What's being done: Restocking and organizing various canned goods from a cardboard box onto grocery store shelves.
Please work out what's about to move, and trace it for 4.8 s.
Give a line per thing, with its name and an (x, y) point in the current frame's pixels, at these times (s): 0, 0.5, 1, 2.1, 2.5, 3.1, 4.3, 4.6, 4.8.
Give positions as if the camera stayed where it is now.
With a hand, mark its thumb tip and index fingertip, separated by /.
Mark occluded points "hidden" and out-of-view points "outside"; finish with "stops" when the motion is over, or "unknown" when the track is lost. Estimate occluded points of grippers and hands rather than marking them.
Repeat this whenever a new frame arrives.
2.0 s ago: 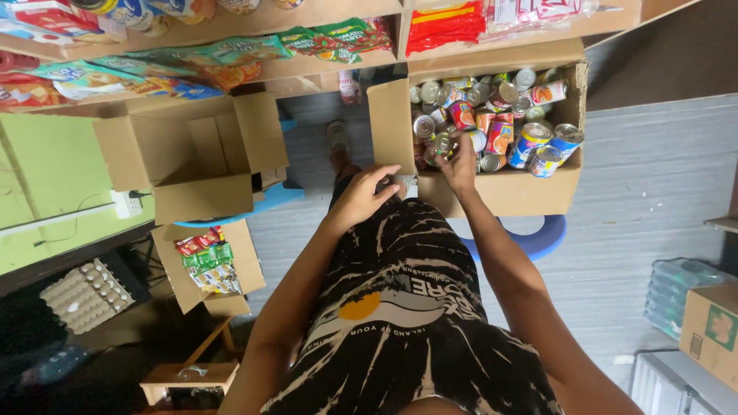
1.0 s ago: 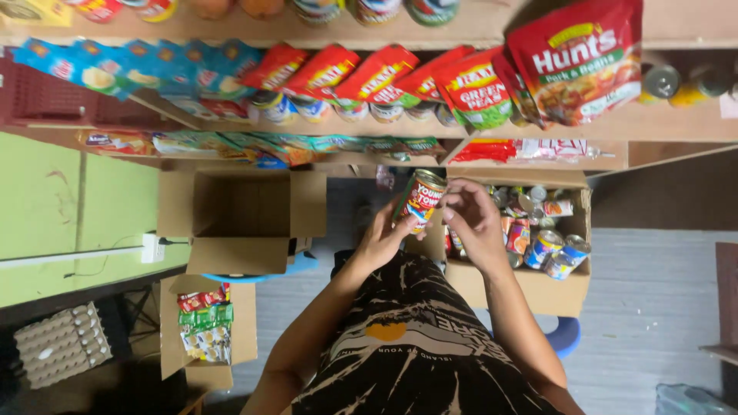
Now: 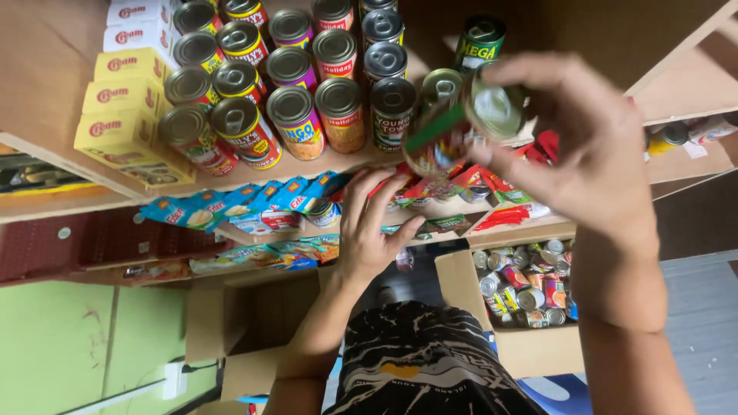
red and green Young's Town sardine can: (464, 124) (440, 18) (428, 57) (417, 54) stops
red and green Young's Town sardine can: (441, 92) (441, 92) (441, 92) (441, 92) (437, 109) (430, 109) stops
left hand: (424, 219)/(400, 176) (415, 199)/(402, 169) (410, 193)/(401, 171) (407, 193)/(401, 176) stops
right hand: (471, 154)/(487, 84) (452, 33)/outside (430, 73)/(432, 33) (432, 91)/(435, 57) (439, 129)/(437, 80) (432, 109)/(441, 63) (476, 114)/(507, 50) (472, 120)/(504, 58) (470, 119)/(501, 57)

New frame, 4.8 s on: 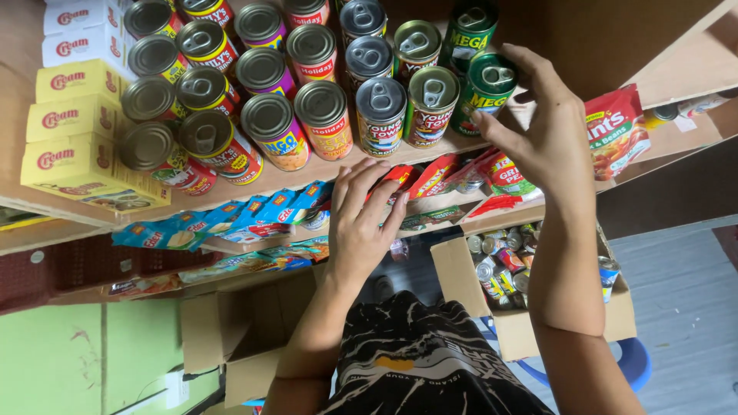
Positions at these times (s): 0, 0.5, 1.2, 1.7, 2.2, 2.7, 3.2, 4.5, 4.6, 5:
green Mega sardine can: (483, 95) (483, 101) (483, 112) (483, 112) (483, 112) (483, 112) (484, 105) (490, 106) stops
green Mega sardine can: (469, 35) (469, 35) (469, 35) (469, 35) (469, 35) (469, 35) (469, 35) (477, 38) (477, 38) (469, 54)
right hand: (472, 114)/(505, 46) (429, 128)/(447, 74) (417, 56)/(422, 2) (417, 65)/(415, 30) (436, 132)/(437, 81) (454, 136)/(465, 62) (479, 126)/(504, 60) (460, 42)/(469, 6) (463, 43)/(468, 9) (439, 32)/outside

